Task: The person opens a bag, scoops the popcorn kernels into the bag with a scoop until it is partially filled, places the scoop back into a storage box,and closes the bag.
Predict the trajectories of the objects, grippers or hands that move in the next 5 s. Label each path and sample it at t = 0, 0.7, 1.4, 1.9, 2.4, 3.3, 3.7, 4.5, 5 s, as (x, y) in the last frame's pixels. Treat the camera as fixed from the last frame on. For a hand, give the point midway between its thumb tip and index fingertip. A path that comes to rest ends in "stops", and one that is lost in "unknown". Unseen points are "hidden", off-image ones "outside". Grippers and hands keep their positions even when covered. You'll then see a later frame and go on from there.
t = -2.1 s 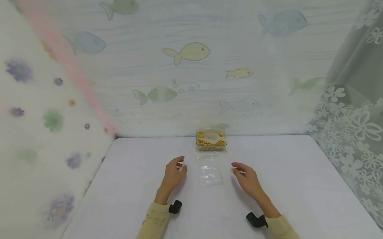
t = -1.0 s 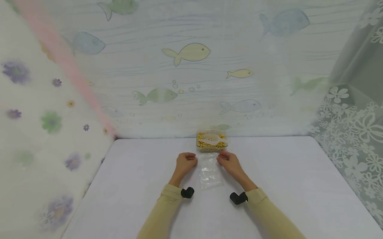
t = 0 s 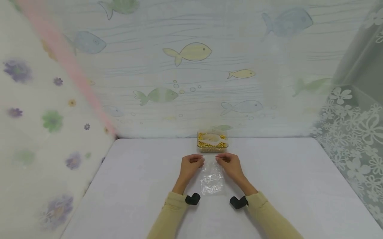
clear plastic zip bag: (211, 176) (208, 177) (208, 177) (207, 173) (208, 172) (206, 167) (208, 167) (208, 164) (207, 164)
left hand: (202, 159) (202, 157) (201, 157) (195, 157) (203, 161) (206, 162) (206, 163) (200, 167) (200, 168)
right hand: (215, 158) (214, 160) (215, 162) (215, 159) (208, 167) (207, 168) (209, 167) (215, 162) (214, 161)

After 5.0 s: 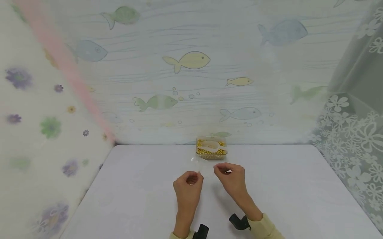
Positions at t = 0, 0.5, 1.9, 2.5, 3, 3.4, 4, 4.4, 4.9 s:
clear plastic zip bag: (206, 171) (207, 172) (203, 179) (207, 180) (205, 177) stops
left hand: (198, 175) (198, 179) (192, 169) (199, 175) (196, 171) (191, 169) (193, 170) stops
right hand: (213, 168) (217, 168) (208, 176) (213, 169) (209, 166) stops

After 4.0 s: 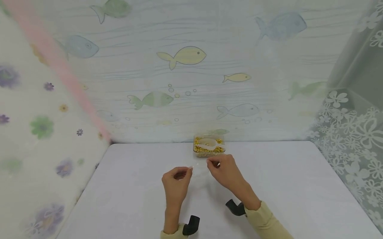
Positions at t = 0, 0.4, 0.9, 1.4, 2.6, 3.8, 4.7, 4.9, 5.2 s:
right hand: (205, 163) (205, 164) (206, 166) (206, 165) (203, 166) (205, 165) (223, 152) (224, 148) (222, 144)

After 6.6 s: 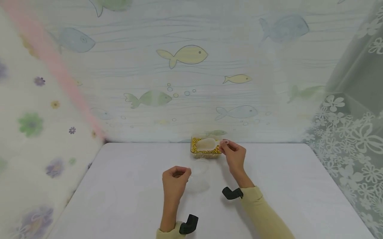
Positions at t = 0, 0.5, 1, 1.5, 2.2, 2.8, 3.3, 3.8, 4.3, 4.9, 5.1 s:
left hand: (188, 170) (184, 169) (184, 170) (186, 171) (187, 171) (186, 171) (185, 172) (182, 176) stops

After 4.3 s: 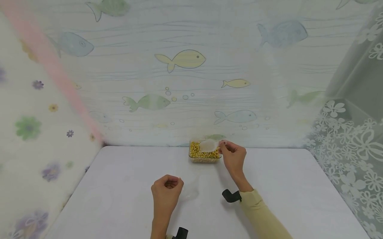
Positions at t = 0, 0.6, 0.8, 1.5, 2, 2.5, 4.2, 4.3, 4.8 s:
small portion of yellow popcorn kernels: hidden hidden hidden hidden hidden hidden (198, 144) (199, 143) (212, 148)
right hand: (219, 143) (218, 142) (219, 143) (219, 144) (218, 144) (219, 144) (222, 147) stops

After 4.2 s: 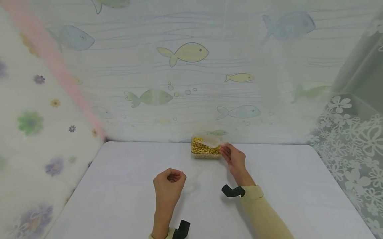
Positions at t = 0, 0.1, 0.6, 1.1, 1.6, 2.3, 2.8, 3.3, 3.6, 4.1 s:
clear plastic zip bag: (191, 181) (191, 181) (192, 181) (191, 183) (191, 183) (194, 186) (195, 190) (194, 188) (195, 189) (193, 184)
translucent white plastic scoop: (211, 141) (212, 141) (210, 142) (210, 148) (209, 156) (206, 164) (208, 168) (214, 158) (220, 148) (222, 146)
small portion of yellow popcorn kernels: (200, 140) (201, 139) (215, 144) (215, 150) (213, 157) (200, 170) (193, 200) (193, 198) (194, 198) (192, 194)
right hand: (224, 143) (225, 144) (226, 145) (228, 148) (228, 150) (222, 152) (219, 158) (229, 150) (234, 143) (233, 142)

